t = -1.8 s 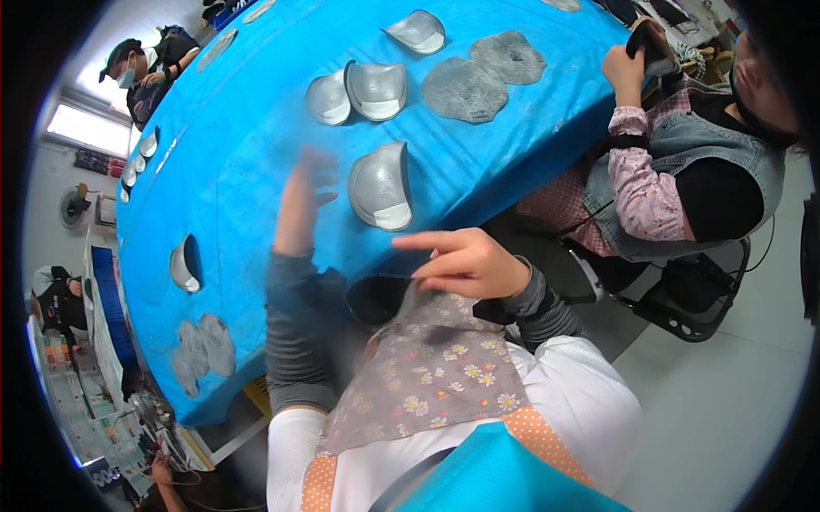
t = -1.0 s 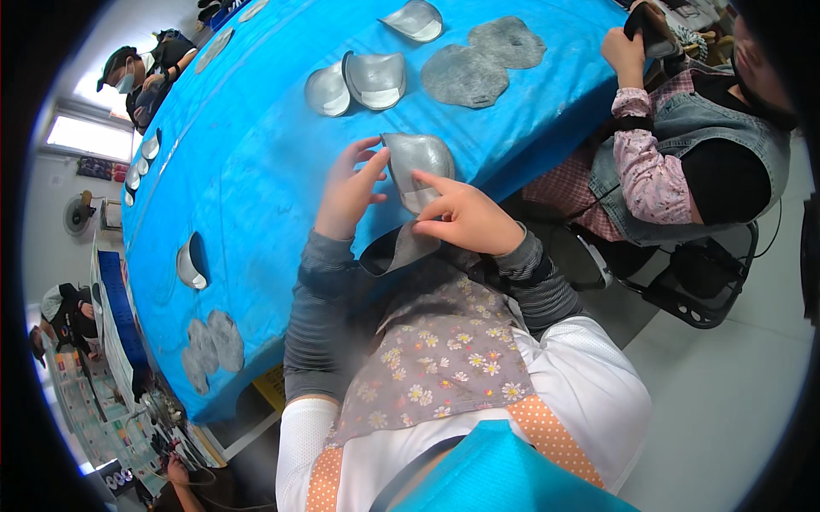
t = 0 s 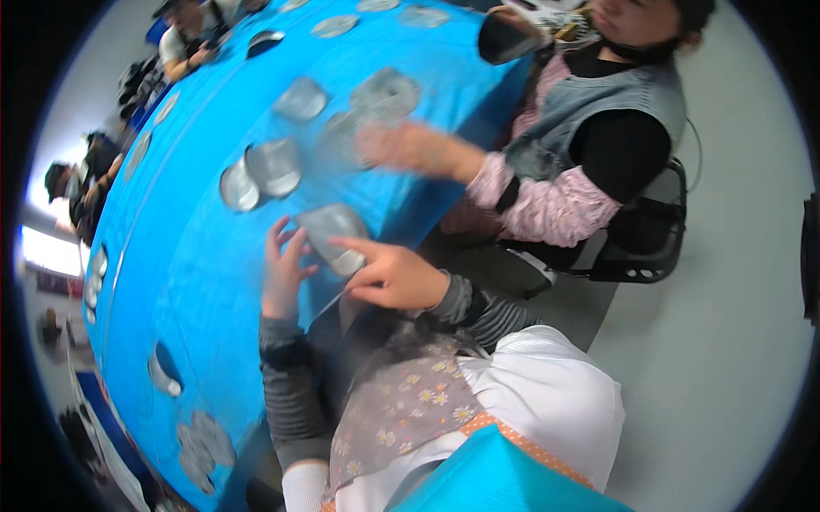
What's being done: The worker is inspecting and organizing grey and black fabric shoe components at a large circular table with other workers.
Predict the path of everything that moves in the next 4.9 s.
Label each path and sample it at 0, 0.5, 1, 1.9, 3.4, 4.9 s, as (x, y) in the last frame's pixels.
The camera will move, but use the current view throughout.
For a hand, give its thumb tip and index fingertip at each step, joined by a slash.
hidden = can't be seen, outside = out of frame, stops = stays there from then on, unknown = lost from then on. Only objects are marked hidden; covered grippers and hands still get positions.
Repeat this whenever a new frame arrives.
curved black heel piece with shiny grey interior: (333, 236) (327, 237) (331, 236) (297, 246) (282, 334) (305, 327)
black lining piece with grey felt backing: (332, 320) (346, 307) (330, 312) (327, 236) (310, 248) (322, 254)
left hand: (300, 229)/(290, 215) (291, 232)/(303, 224) (295, 235)/(299, 222) (290, 261)/(312, 236) (326, 350)/(234, 313) (347, 348)/(255, 306)
right hand: (360, 293)/(359, 286) (386, 267)/(358, 253) (367, 285)/(362, 276) (345, 231)/(334, 237) (329, 266)/(322, 259) (332, 279)/(326, 271)

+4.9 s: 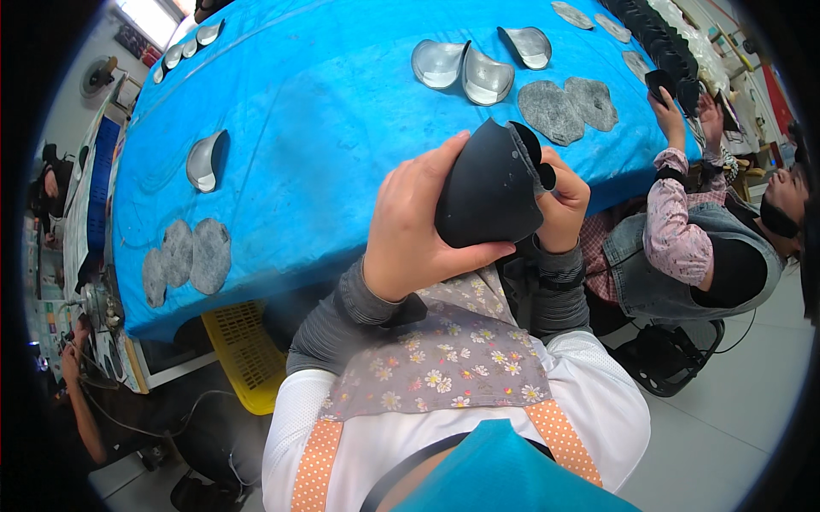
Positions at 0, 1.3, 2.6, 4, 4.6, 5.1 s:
curved black heel piece with shiny grey interior: (487, 189) (422, 188) (392, 153) (478, 114) (491, 115) (476, 120)
black lining piece with grey felt backing: (528, 151) (445, 168) (398, 187) (476, 152) (485, 147) (468, 158)
left hand: (495, 239)/(467, 132) (445, 226)/(423, 140) (353, 137)/(349, 130) (446, 163)/(440, 163) (451, 149)/(442, 153) (430, 137)/(433, 106)
right hand: (518, 176)/(518, 166) (471, 181)/(471, 173) (429, 178)/(430, 174) (513, 140)/(472, 130) (527, 136)/(483, 122) (520, 132)/(480, 115)

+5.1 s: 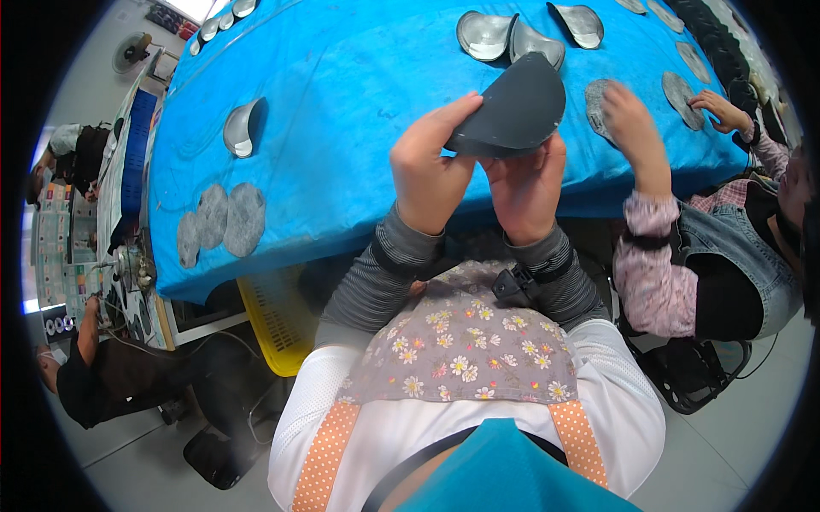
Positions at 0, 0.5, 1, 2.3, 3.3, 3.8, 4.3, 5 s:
curved black heel piece with shiny grey interior: (512, 109) (404, 106) (468, 159) (449, 182) (456, 182) (451, 152) (446, 122) (446, 156)
black lining piece with grey felt backing: (502, 148) (424, 126) (467, 196) (450, 208) (463, 216) (469, 240) (440, 148) (448, 192)
left hand: (463, 124)/(466, 93) (388, 128)/(379, 107) (423, 174)/(430, 161) (429, 184)/(432, 167) (440, 188)/(441, 178) (445, 213)/(446, 201) (434, 165)/(410, 136) (442, 178)/(416, 134)
right hand: (560, 126)/(519, 104) (527, 137)/(510, 168) (505, 170)/(499, 160) (491, 188)/(470, 168) (480, 185)/(473, 175) (481, 194)/(476, 191) (465, 176)/(483, 133) (471, 177)/(473, 161)

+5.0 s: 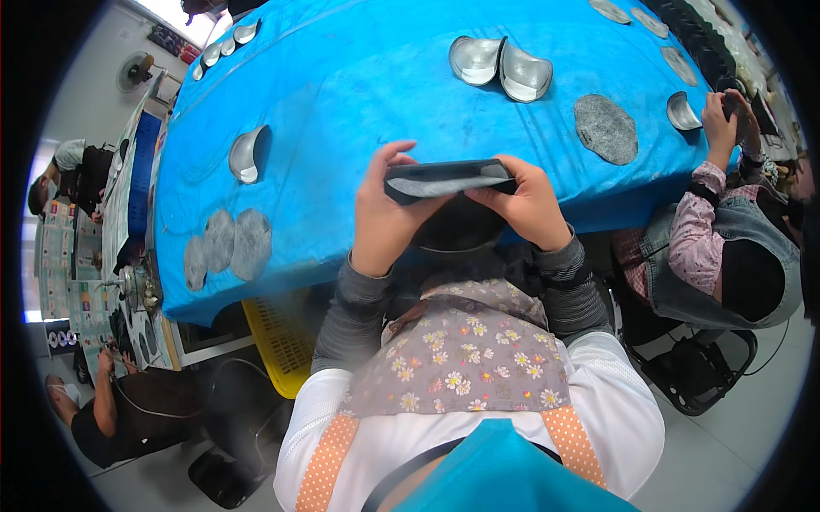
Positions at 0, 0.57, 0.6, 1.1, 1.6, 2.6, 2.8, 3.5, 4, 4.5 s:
curved black heel piece with shiny grey interior: (448, 170) (450, 188) (450, 186) (445, 208) (444, 214) hidden hidden hidden hidden (457, 201)
black lining piece with grey felt backing: (452, 205) (455, 222) (455, 226) (452, 256) (449, 262) (450, 274) (456, 261) (456, 235) (450, 248) (465, 238)
left hand: (445, 191)/(419, 150) (423, 201)/(424, 177) (423, 202)/(425, 180) (416, 216)/(427, 203) (420, 223)/(421, 211) (429, 224)/(435, 225) (429, 218)/(435, 222) (426, 217)/(414, 199) (442, 210)/(432, 197) (442, 211)/(432, 181)
right hand: (473, 190)/(475, 174) (483, 199)/(475, 182) (485, 196)/(475, 180) (483, 208)/(471, 197) (476, 219)/(464, 206) (469, 225)/(470, 228) (473, 217)/(479, 229) (482, 220)/(479, 232) (479, 224)/(476, 240) (483, 221)/(486, 220)

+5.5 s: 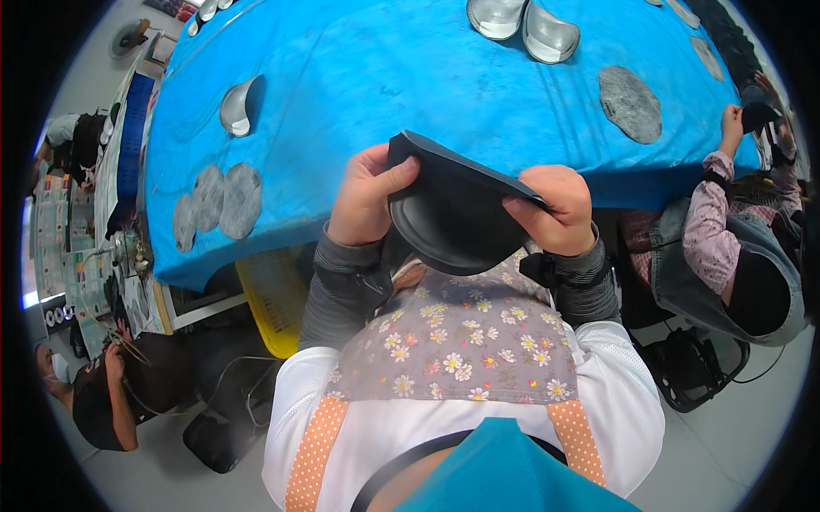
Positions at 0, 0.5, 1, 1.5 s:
curved black heel piece with shiny grey interior: (468, 164) (466, 172) (496, 110) hidden
black lining piece with grey felt backing: (459, 214) (469, 211) (474, 146) (460, 104)
left hand: (412, 164)/(422, 147) (443, 175)/(447, 174) (424, 156)/(453, 189) (447, 143)/(452, 171)
right hand: (501, 205)/(511, 199) (509, 190)/(516, 186) (516, 158)/(521, 159) (480, 144)/(466, 172)

